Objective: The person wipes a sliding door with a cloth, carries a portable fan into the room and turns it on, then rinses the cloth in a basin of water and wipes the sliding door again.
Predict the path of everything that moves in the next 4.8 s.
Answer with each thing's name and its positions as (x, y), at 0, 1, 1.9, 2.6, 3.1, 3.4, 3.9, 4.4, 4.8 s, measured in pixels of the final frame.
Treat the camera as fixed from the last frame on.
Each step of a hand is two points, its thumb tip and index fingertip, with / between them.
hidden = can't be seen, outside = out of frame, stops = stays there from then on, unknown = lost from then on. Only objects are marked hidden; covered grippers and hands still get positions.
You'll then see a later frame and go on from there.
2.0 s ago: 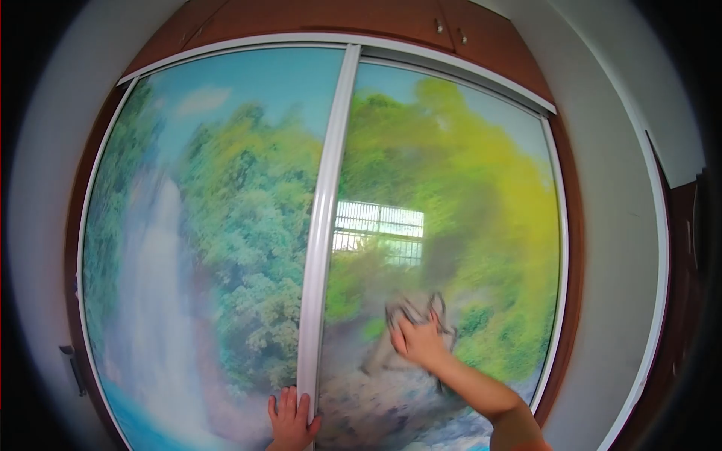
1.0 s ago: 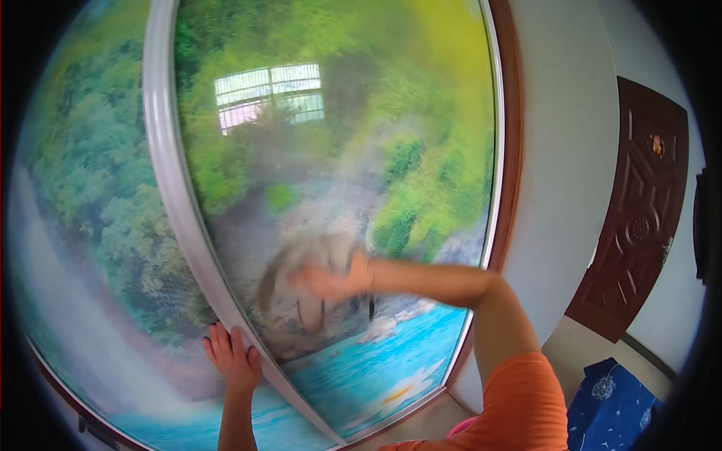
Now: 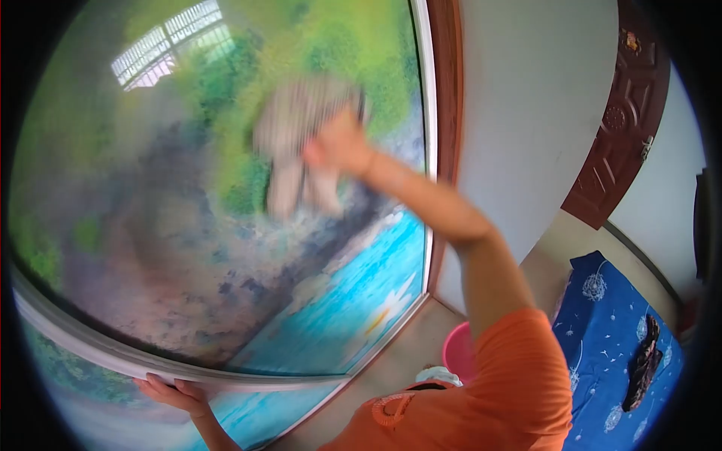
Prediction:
grey-beige cleaning cloth: (305, 133) (429, 105) (347, 174) (355, 199) (310, 306) outside (251, 274) hidden (160, 341)
right hand: (306, 155)/(302, 130) (427, 91)/(432, 94) (349, 189)/(336, 173) (354, 205)/(353, 204) (312, 310)/(309, 309) outside (261, 290)/(241, 295) unknown

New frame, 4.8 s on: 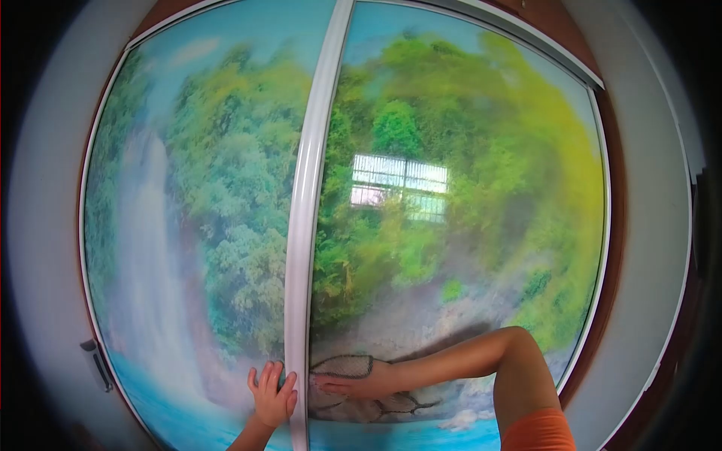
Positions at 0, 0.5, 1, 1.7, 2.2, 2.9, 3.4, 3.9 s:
grey-beige cleaning cloth: (359, 383) (358, 58) (362, 42) (337, 420) (437, 395) (530, 301) (343, 430) (382, 405)
left hand: (295, 392)/(292, 377) (296, 392)/(291, 374) (296, 394)/(294, 378) (288, 411)/(276, 389) outside/(281, 447) outside outside outside
right hand: (334, 371)/(319, 354) (349, 43)/(353, 29) (350, 29)/(352, 18) (330, 416)/(318, 402) (466, 392)/(459, 377) (527, 280)/(532, 255) (332, 441)/(325, 436) (393, 400)/(379, 398)

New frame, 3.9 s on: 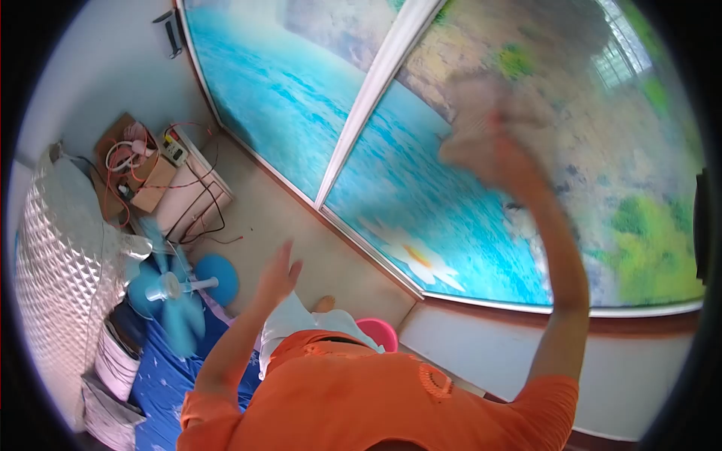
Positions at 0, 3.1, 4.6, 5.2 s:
grey-beige cleaning cloth: (487, 126) (403, 236) (443, 287) (515, 293)
left hand: (300, 263)/(290, 241) (362, 100)/(359, 86) (371, 112)/(363, 95) (371, 112)/(366, 97)
right hand: (502, 133)/(491, 115) (402, 236)/(412, 226) (446, 287)/(449, 292) (524, 298)/(530, 302)

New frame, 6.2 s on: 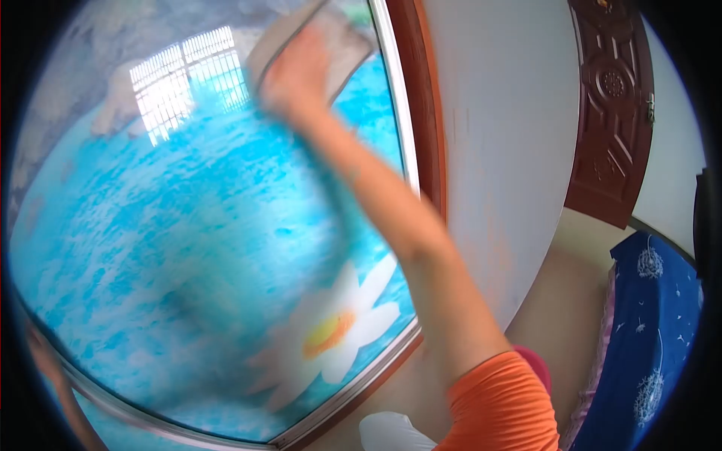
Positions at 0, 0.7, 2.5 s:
grey-beige cleaning cloth: (316, 54) (406, 243) outside
right hand: (270, 65)/(291, 37) (410, 220)/(417, 214) outside

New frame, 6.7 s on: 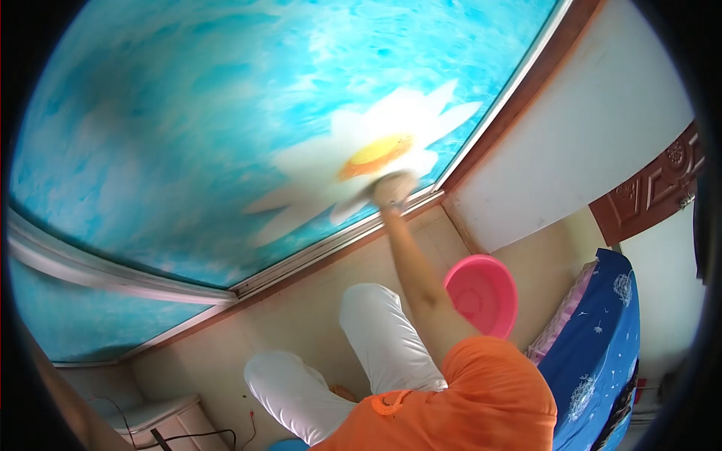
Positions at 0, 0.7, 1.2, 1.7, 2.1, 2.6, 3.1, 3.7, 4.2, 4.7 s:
grey-beige cleaning cloth: hidden (469, 95) (234, 238) (300, 217) (359, 140) (402, 195) (444, 271) (457, 297) (455, 301) (426, 299)
pink plastic basin: (479, 298) (479, 298) (479, 298) (479, 298) (479, 298) (479, 298) (479, 298) (479, 298) (472, 300) (464, 296)

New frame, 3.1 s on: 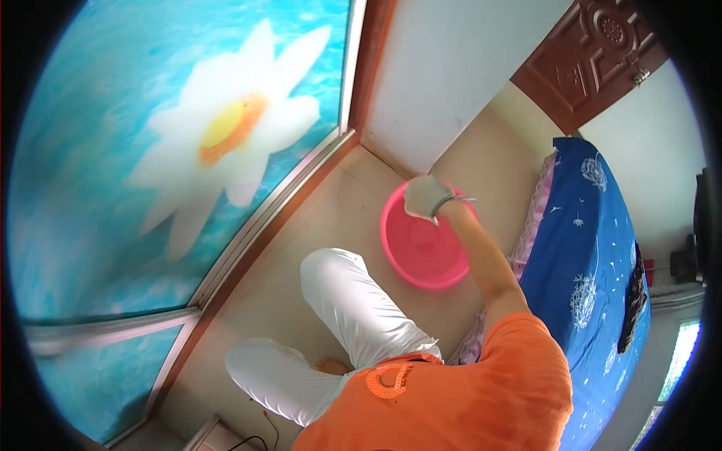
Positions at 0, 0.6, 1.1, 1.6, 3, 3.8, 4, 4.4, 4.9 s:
grey-beige cleaning cloth: (359, 209) (409, 231) (408, 236) (372, 243) (386, 253) (387, 246) (389, 259) (386, 262) (403, 252)
pink plastic basin: (429, 236) (429, 236) (418, 229) (404, 228) (403, 238) stops

